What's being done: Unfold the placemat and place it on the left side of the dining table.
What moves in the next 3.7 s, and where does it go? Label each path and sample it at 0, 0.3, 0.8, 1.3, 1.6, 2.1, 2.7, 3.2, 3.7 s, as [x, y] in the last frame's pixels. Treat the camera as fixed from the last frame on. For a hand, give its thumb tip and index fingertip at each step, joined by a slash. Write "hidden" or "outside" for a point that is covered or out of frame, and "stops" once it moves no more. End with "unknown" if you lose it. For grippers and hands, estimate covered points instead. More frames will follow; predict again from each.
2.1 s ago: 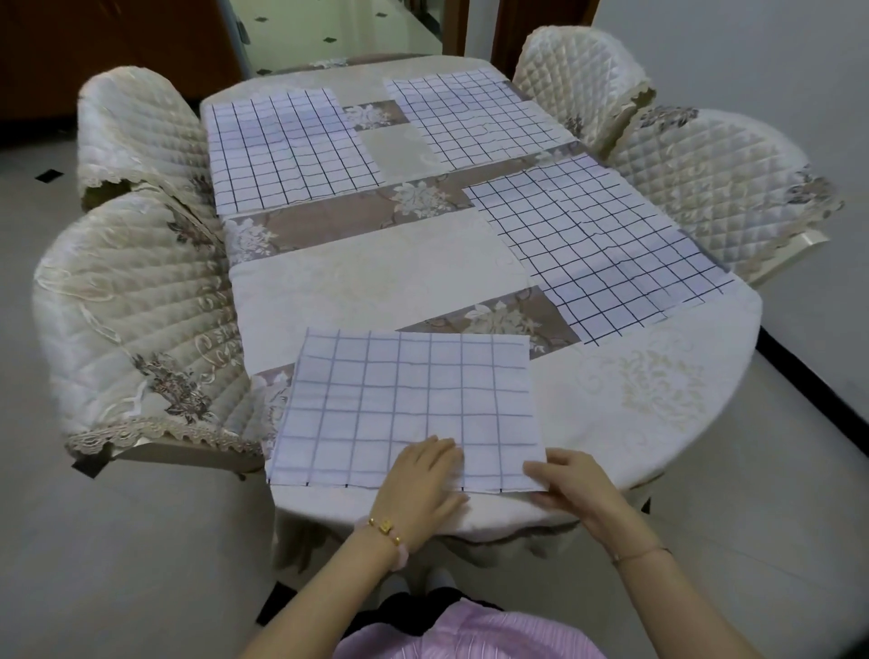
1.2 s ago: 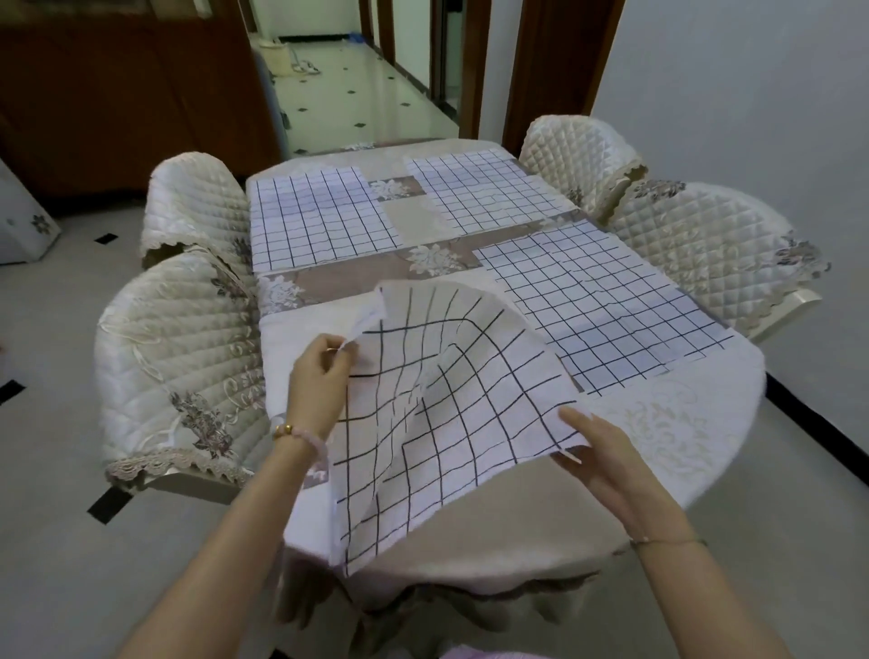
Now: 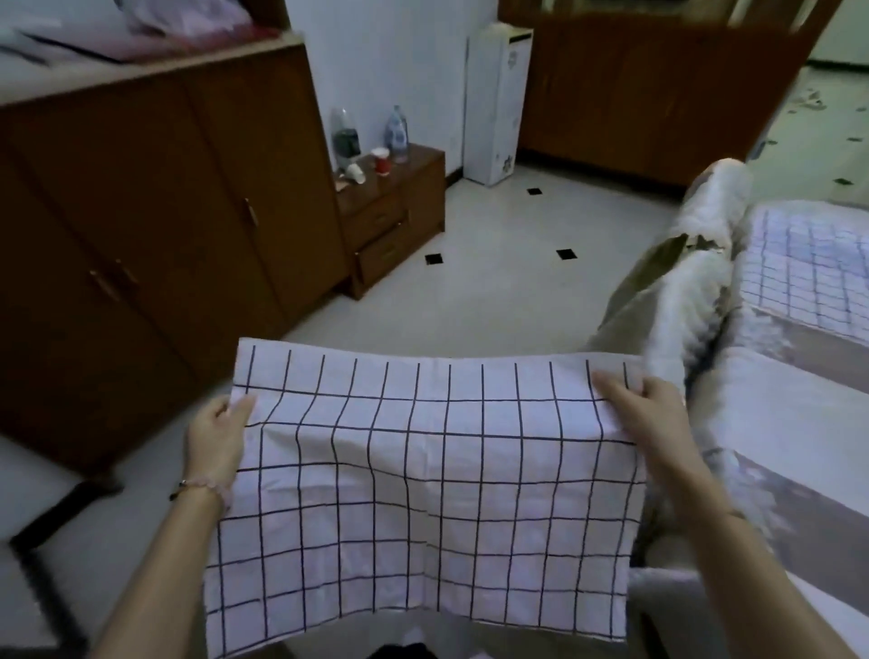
white grid-patterned placemat: [434, 489] [404, 434] [554, 282] [724, 301] [787, 341] [821, 423] [822, 472] [836, 458] [847, 466]
left hand: [255, 391]/[264, 399] [263, 345]/[267, 347] [470, 188]/[468, 196] [741, 188]/[726, 199] outside/[849, 235] outside outside [852, 406]/[856, 421] [858, 410]/outside
right hand: [597, 373]/[595, 394] [557, 341]/[559, 361] [720, 245]/[716, 260] outside outside outside outside outside outside

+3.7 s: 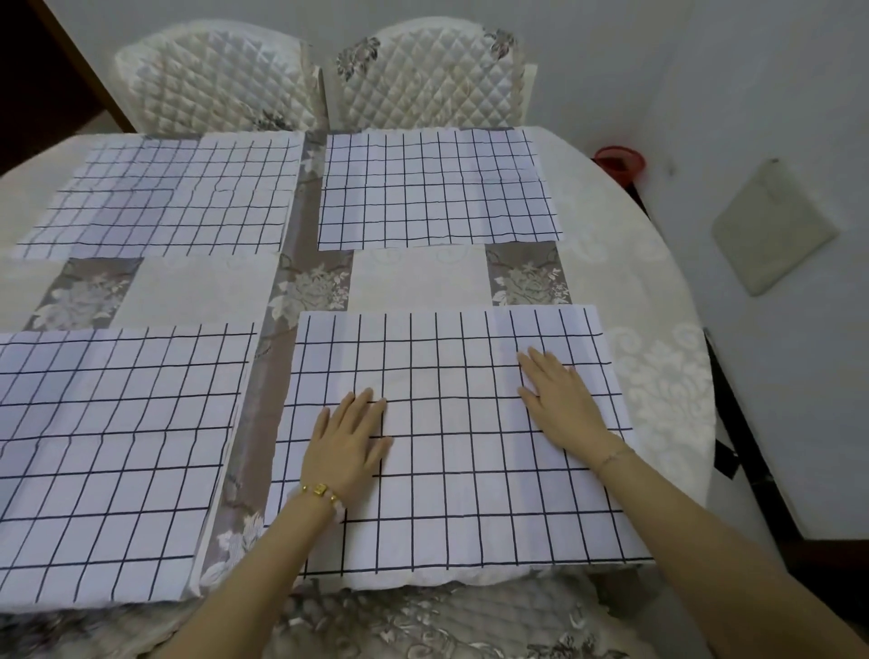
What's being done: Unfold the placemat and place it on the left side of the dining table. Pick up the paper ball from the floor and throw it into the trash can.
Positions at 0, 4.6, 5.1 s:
left hand: [387, 434]/[379, 405] [515, 93]/[521, 87] unknown

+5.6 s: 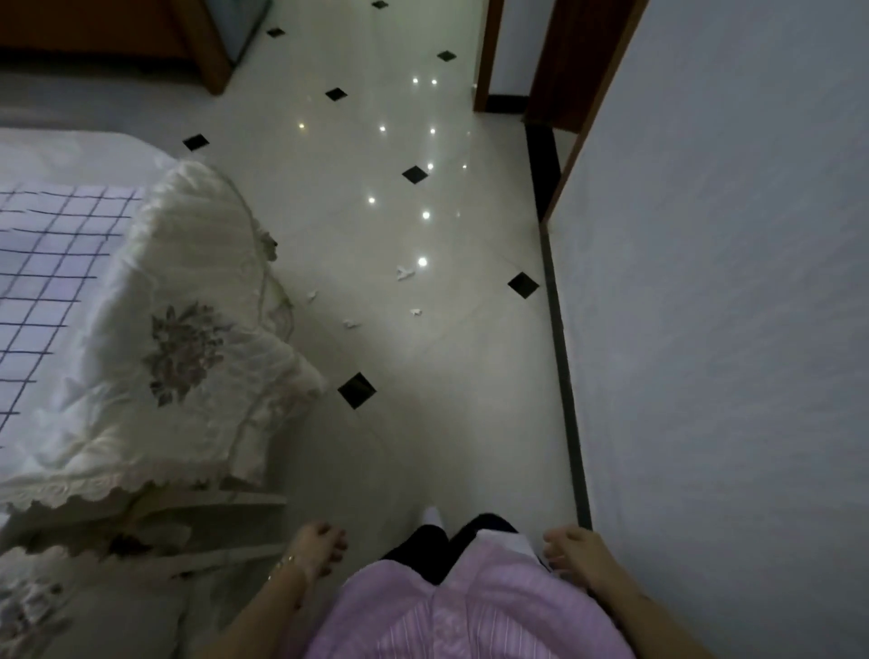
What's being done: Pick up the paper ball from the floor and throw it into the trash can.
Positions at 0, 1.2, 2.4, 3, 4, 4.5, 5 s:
crumpled white paper ball: [352, 323] [352, 323] [334, 232] [312, 236] [402, 350] [507, 518] outside
small white paper scrap: [415, 312] [415, 312] [421, 210] [426, 213] [412, 244] [416, 458] [387, 657]
left hand: [337, 538]/[340, 547] [348, 316]/[348, 315] [339, 228]/[338, 231] [319, 232]/[317, 235] [399, 345]/[400, 342] unknown
right hand: [551, 549]/[551, 557] [423, 292]/[420, 289] [418, 212]/[417, 211] [421, 211]/[420, 211] [414, 248]/[415, 249] [414, 464]/[422, 454] outside/[392, 646]

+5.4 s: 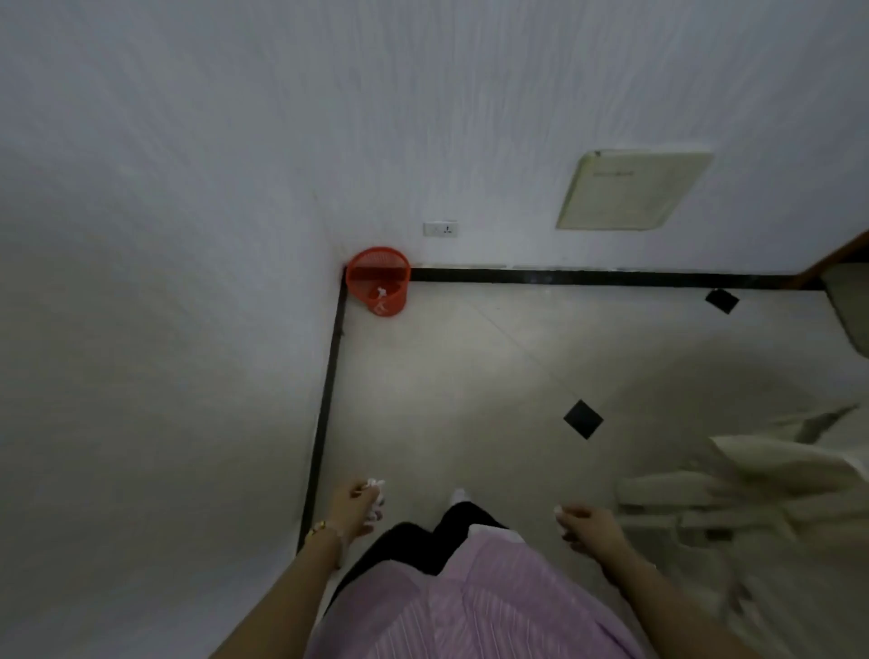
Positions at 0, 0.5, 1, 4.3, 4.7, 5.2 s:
crumpled white paper ball: [375, 496] [359, 323] [350, 224] hidden hidden hidden
small white paper scrap: [558, 512] [477, 287] [410, 222] hidden hidden hidden
left hand: [381, 489]/[380, 498] [330, 400]/[326, 404] [349, 224]/[353, 222] unknown
right hand: [556, 512]/[556, 518] [473, 287]/[474, 290] [408, 222]/[408, 226] outside outside outside

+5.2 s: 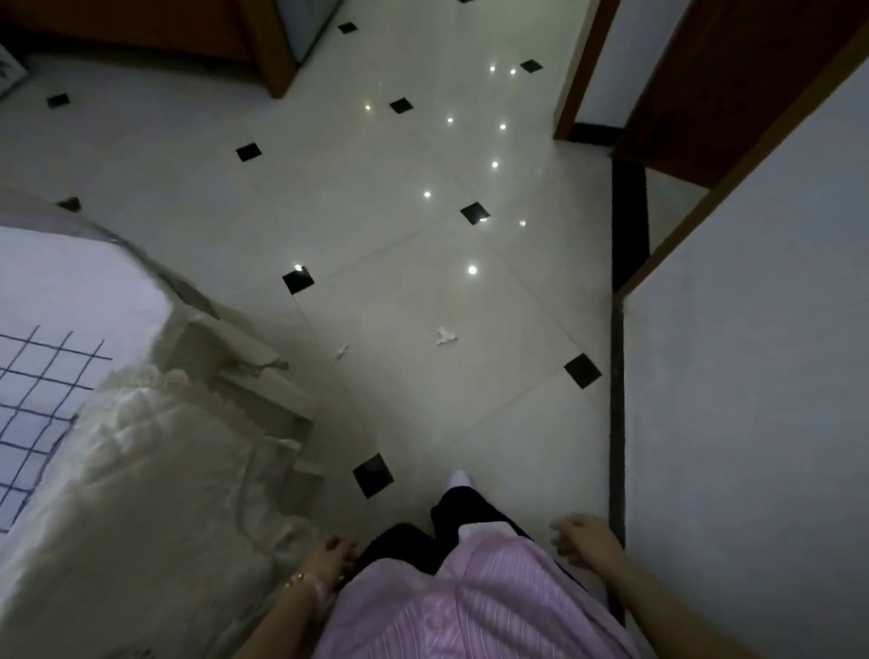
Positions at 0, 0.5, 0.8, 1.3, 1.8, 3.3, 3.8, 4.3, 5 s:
narrow twisted white paper scrap: [341, 352] [341, 352] [341, 352] [341, 352] [350, 346] [477, 337] [605, 434] [636, 575] outside
larger crumpled white paper: [445, 336] [445, 336] [445, 336] [445, 336] [439, 332] [440, 217] [414, 373] [395, 530] outside
left hand: [346, 550]/[350, 559] [348, 420]/[355, 420] [345, 311]/[352, 304] [348, 352]/[338, 348] [351, 344]/[349, 348] [470, 337]/[482, 321] [594, 440]/[606, 421] [617, 594]/[619, 567] outside
right hand: [559, 533]/[556, 543] [490, 306]/[482, 311] [460, 294]/[455, 296] [431, 332]/[436, 328] [436, 334]/[437, 334] [445, 225]/[445, 221] [416, 376]/[415, 375] [397, 530]/[397, 522] outside

